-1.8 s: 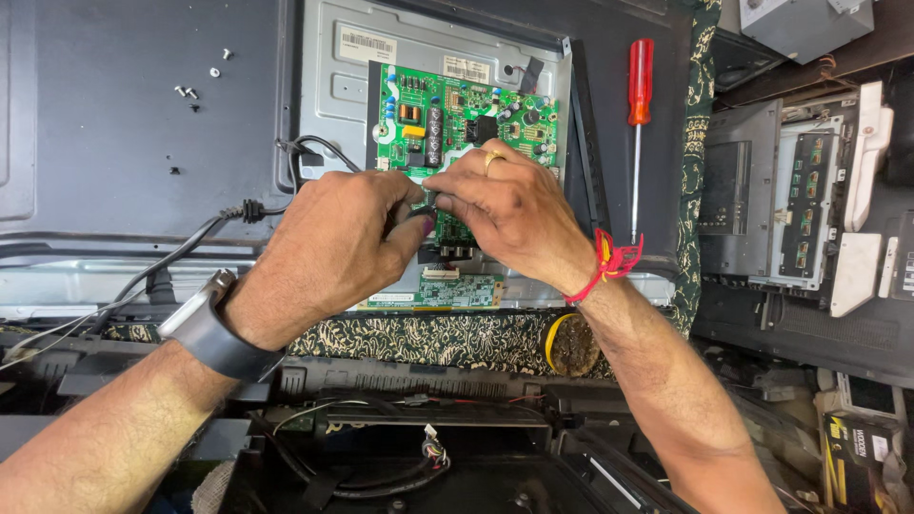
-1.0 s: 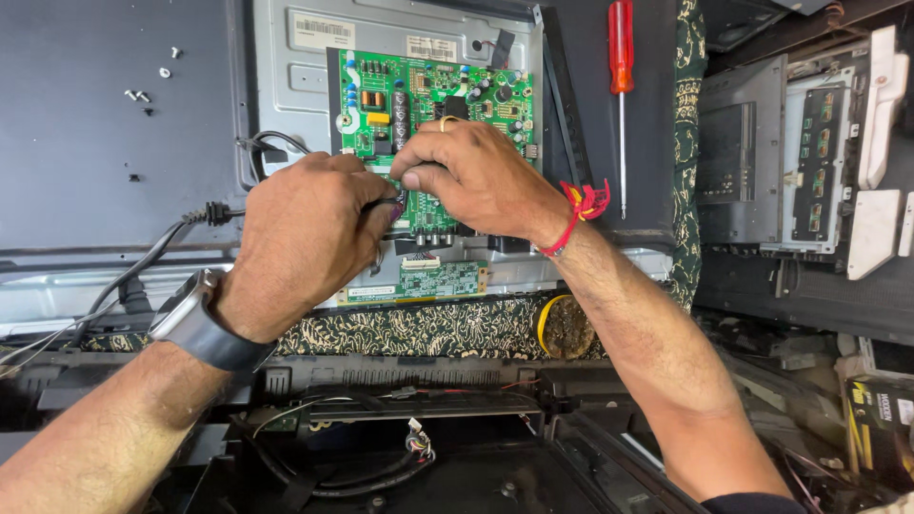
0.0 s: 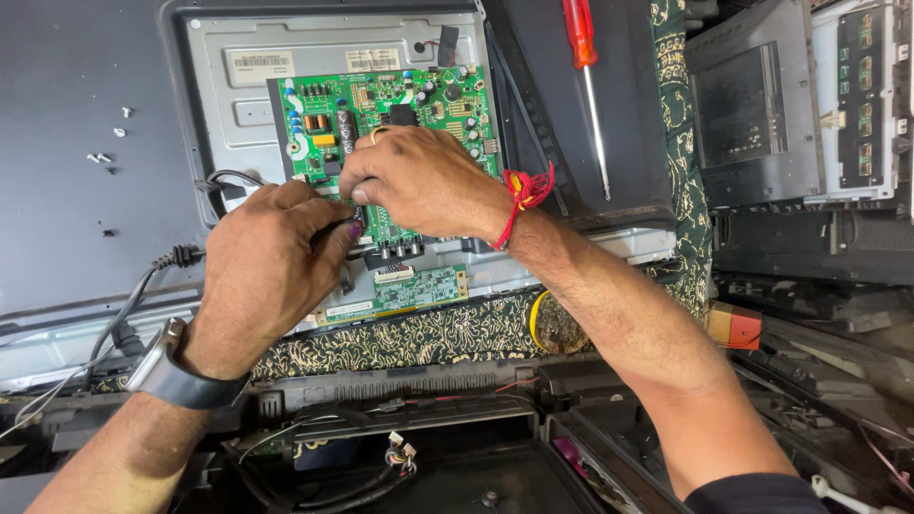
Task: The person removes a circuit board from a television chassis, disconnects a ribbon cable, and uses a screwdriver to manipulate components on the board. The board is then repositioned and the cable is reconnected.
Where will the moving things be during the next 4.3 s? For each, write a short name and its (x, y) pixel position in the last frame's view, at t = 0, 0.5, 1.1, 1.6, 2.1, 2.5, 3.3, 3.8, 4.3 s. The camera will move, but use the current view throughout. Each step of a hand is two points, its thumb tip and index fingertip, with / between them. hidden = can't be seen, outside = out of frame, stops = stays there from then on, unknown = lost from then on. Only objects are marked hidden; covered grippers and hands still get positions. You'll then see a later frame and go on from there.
left hand: (353, 231)/(346, 216) (351, 233)/(344, 216) (360, 227)/(349, 210) (357, 229)/(349, 212) (352, 229)/(344, 212) (351, 234)/(343, 216) (345, 237)/(335, 224) (316, 239)/(309, 211) (296, 229)/(308, 207)
right hand: (359, 197)/(352, 196) (357, 197)/(350, 197) (356, 197)/(348, 196) (365, 195)/(356, 191) (359, 195)/(358, 192) (360, 196)/(356, 192) (353, 204)/(360, 195) (351, 230)/(345, 210) (351, 240)/(347, 218)

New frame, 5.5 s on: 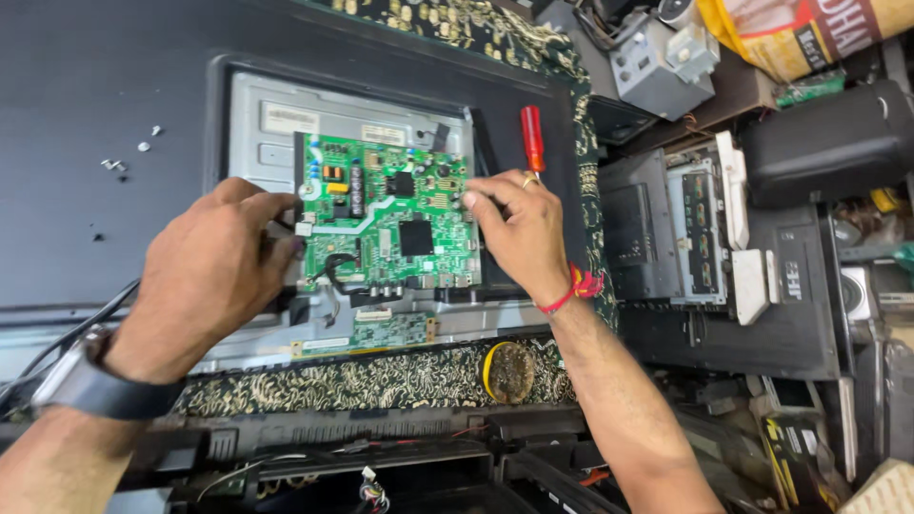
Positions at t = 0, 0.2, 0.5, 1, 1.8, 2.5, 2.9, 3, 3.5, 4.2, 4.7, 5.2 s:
red-handled screwdriver: (537, 170) (537, 170) (537, 170) (537, 170) (571, 157) (655, 219) (622, 238) (621, 232) (632, 160) (560, 134) (558, 134) (547, 127)
small silver screw: (156, 130) (156, 130) (156, 130) (156, 130) (317, 180) (454, 223) (440, 225) (443, 224) (481, 176) (471, 174) stops
left hand: (290, 246)/(290, 207) (298, 261)/(289, 202) (295, 268)/(299, 200) (292, 272)/(296, 200) (153, 141)/(140, 140) (419, 220)/(435, 212) (421, 223)/(436, 220) (425, 222)/(439, 219) (411, 193)/(417, 174) (312, 181)/(291, 136) (307, 181)/(288, 138) (299, 176)/(289, 142)
right hand: (471, 197)/(470, 183) (511, 200)/(509, 185) (487, 219)/(482, 191) (491, 205)/(487, 185) (574, 178)/(572, 195) (540, 218)/(571, 202) (512, 228)/(534, 215) (509, 226)/(531, 213) (534, 159)/(558, 154) (493, 154)/(509, 155) (494, 154)/(508, 151) (492, 147)/(504, 137)

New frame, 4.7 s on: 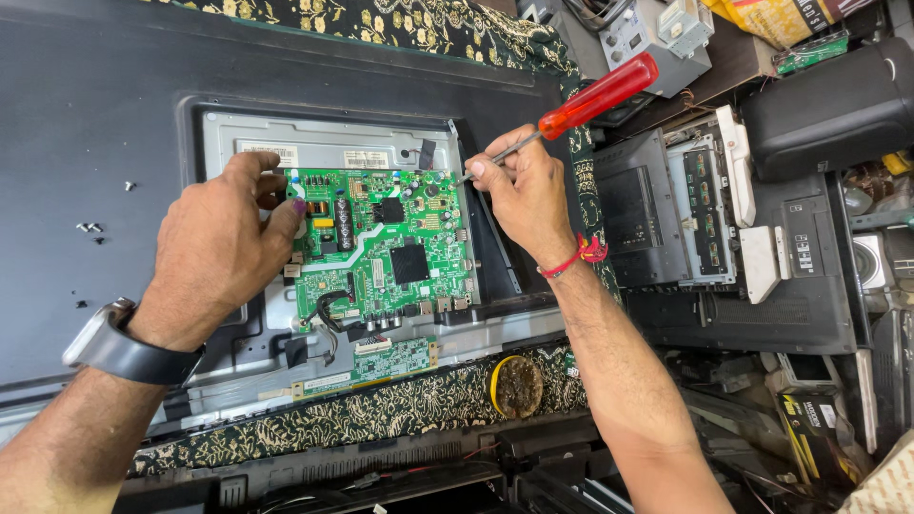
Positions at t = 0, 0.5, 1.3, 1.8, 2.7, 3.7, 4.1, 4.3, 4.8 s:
red-handled screwdriver: (543, 131) (529, 126) (528, 127) (534, 125) (523, 126) (522, 137) (515, 132) (517, 130) (599, 202)
small silver screw: (129, 186) (129, 186) (129, 186) (129, 186) (129, 186) (129, 186) (221, 217) (278, 236) (395, 276)
left hand: (290, 208)/(268, 166) (281, 204)/(269, 171) (271, 195)/(265, 167) (273, 198)/(270, 169) (211, 131)/(197, 83) (44, 193)/(45, 169) (129, 194)/(130, 189) (134, 186)/(133, 179) (368, 282)/(371, 264)
right hand: (477, 159)/(491, 156) (473, 154)/(485, 142) (471, 153)/(492, 154) (480, 151)/(488, 139) (475, 148)/(486, 142) (475, 155)/(477, 141) (472, 149)/(472, 146) (478, 151)/(487, 149) (509, 231)/(520, 217)

